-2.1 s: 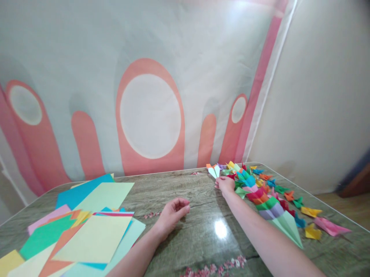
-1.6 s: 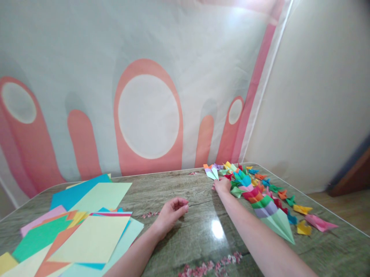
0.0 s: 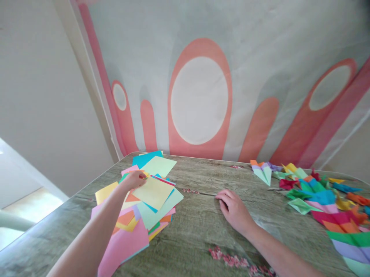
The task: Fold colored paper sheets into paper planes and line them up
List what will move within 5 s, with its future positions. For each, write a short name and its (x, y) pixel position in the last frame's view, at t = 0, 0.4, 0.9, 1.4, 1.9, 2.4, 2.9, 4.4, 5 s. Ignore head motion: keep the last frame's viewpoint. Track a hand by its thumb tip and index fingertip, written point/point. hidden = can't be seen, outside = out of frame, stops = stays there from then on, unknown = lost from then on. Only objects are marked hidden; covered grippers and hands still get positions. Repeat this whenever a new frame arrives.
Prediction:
stack of yellow, red and teal paper sheets: (154, 192) (154, 193) (155, 194) (167, 187) (200, 194) (201, 198) (200, 202) (157, 191) (157, 191)
light blue paper sheet: hidden hidden hidden hidden (207, 179) (209, 181) (210, 182) (214, 188) (221, 193)
left hand: (147, 182)/(147, 180) (149, 179)/(146, 180) (153, 182)/(150, 177) (162, 170)/(162, 172) (192, 174)/(191, 175) (193, 177)/(191, 177) (194, 179)/(194, 177) (157, 179)/(155, 173) (211, 198)/(213, 201)
right hand: (223, 202)/(216, 200) (223, 202)/(216, 201) (223, 202)/(216, 200) (217, 201)/(214, 200) (224, 192)/(218, 199) (224, 193)/(221, 192) (223, 193)/(224, 197) (230, 198)/(227, 199) (240, 199)/(238, 200)

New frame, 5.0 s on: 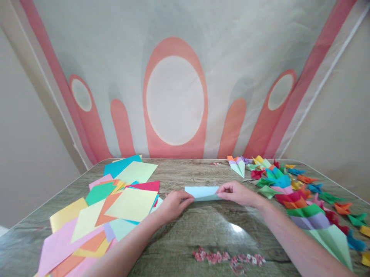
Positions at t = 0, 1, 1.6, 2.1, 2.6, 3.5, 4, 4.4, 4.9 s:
light blue paper sheet: (202, 193) (204, 194) (206, 189) (200, 188) (201, 199) (207, 201) stops
left hand: (193, 200)/(195, 203) (225, 231)/(218, 204) (213, 216)/(212, 197) (214, 217)/(211, 197) unknown
right hand: (220, 196)/(218, 197) (217, 189)/(218, 193) (218, 189)/(220, 191) (208, 185)/(204, 186) (211, 196)/(205, 197) (216, 200)/(212, 197) (218, 210)/(215, 199) stops

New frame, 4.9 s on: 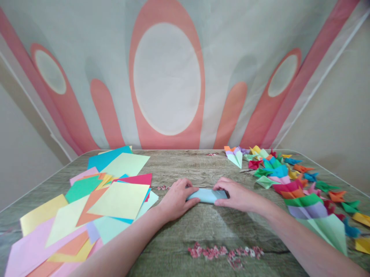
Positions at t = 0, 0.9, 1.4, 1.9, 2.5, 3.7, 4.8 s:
light blue paper sheet: (205, 195) (207, 196) (206, 195) (206, 195) (205, 194) (200, 187) (200, 187)
left hand: (199, 200)/(200, 190) (202, 204)/(206, 196) (200, 201)/(202, 195) (214, 223)/(213, 202) (216, 227)/(214, 201) (208, 212)/(207, 194) (205, 208)/(204, 192)
right hand: (217, 203)/(214, 192) (215, 197)/(213, 193) (215, 196)/(213, 191) (216, 195)/(215, 192) (216, 193)/(215, 191) (223, 182)/(215, 183) (209, 199)/(205, 195)

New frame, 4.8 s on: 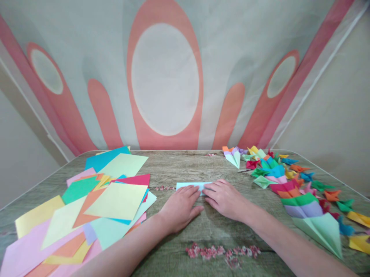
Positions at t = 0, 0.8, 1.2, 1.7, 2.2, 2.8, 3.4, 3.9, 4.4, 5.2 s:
left hand: (203, 208)/(202, 193) (201, 207)/(199, 194) (201, 208)/(199, 194) (202, 209)/(202, 197) (178, 211)/(180, 203) (181, 189)/(179, 181) (183, 196)/(180, 181) (188, 196)/(193, 194) (199, 210)/(199, 193) (187, 195)/(192, 190)
right hand: (207, 200)/(203, 195) (214, 199)/(206, 198) (220, 198)/(220, 203) (213, 197)/(208, 194) (214, 198)/(208, 194) (213, 195)/(208, 195) (212, 191)/(203, 190) (210, 191)/(202, 184) (209, 194)/(205, 194) (200, 196)/(202, 202)

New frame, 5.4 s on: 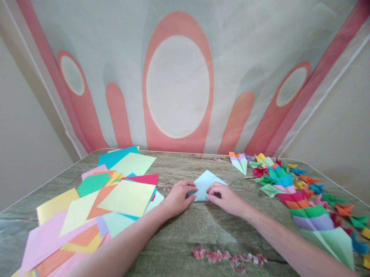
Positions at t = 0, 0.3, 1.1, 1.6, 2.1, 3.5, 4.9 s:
left hand: (195, 197)/(199, 192) (195, 198)/(200, 194) (208, 212)/(208, 198) stops
right hand: (207, 197)/(210, 201) (209, 195)/(212, 198) (213, 191)/(216, 194) (214, 191)/(217, 194) (214, 191)/(217, 194) (213, 191)/(217, 194) (211, 189)/(209, 191)

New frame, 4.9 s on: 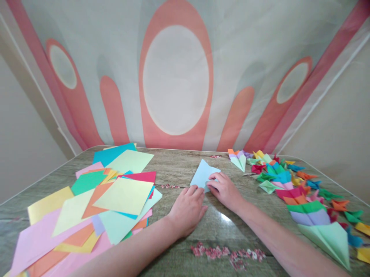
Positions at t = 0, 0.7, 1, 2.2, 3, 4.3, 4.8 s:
light blue paper sheet: (204, 175) (204, 175) (204, 176) (204, 176) (205, 176) (196, 180) (196, 179)
left hand: (208, 207)/(206, 198) (208, 209)/(205, 197) (207, 213)/(204, 197) (208, 214)/(203, 197) (208, 213)/(203, 196) (197, 200)/(199, 202) (198, 191)/(198, 194)
right hand: (209, 187)/(207, 188) (208, 195)/(205, 192) (209, 195)/(205, 192) (217, 195)/(214, 194) (213, 198)/(206, 191) (209, 193)/(205, 190) (209, 194)/(205, 191)

